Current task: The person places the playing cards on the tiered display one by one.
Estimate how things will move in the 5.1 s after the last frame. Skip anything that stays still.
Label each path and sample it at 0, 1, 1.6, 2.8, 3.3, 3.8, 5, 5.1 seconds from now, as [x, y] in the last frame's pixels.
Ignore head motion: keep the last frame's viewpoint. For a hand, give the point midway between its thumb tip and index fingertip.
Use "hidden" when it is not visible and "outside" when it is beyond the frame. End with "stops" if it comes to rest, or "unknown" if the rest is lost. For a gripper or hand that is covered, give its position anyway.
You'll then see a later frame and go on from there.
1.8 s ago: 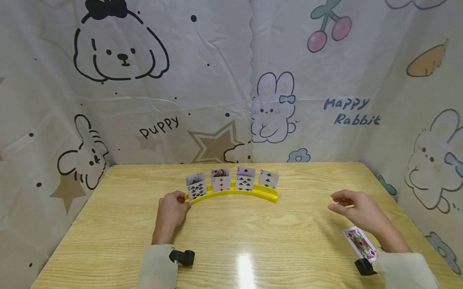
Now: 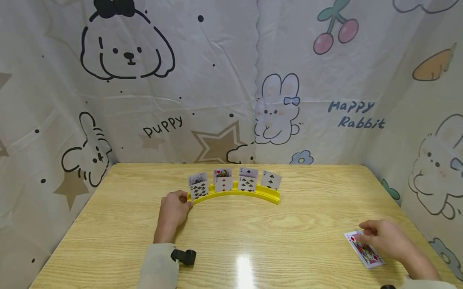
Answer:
jack of diamonds playing card: [365, 250] [364, 249] [364, 251] [360, 241] [348, 229] [337, 220] [310, 207] [308, 205]
right hand: [352, 229] [351, 233] [351, 233] [356, 222] [347, 214] [338, 208] [316, 197] [314, 197]

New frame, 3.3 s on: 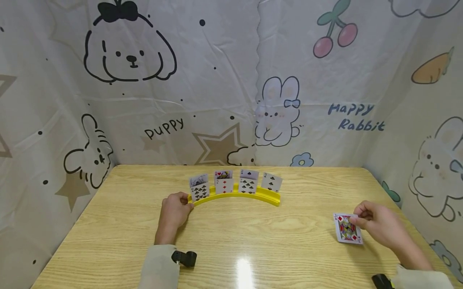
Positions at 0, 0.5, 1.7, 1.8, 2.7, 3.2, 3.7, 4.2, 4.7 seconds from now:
jack of diamonds playing card: [348, 229] [337, 220] [312, 206] [310, 205] [293, 198] [285, 194] [278, 193] [273, 190] [272, 190]
right hand: [348, 216] [339, 209] [316, 199] [314, 198] [299, 193] [291, 190] [284, 188] [280, 187] [278, 186]

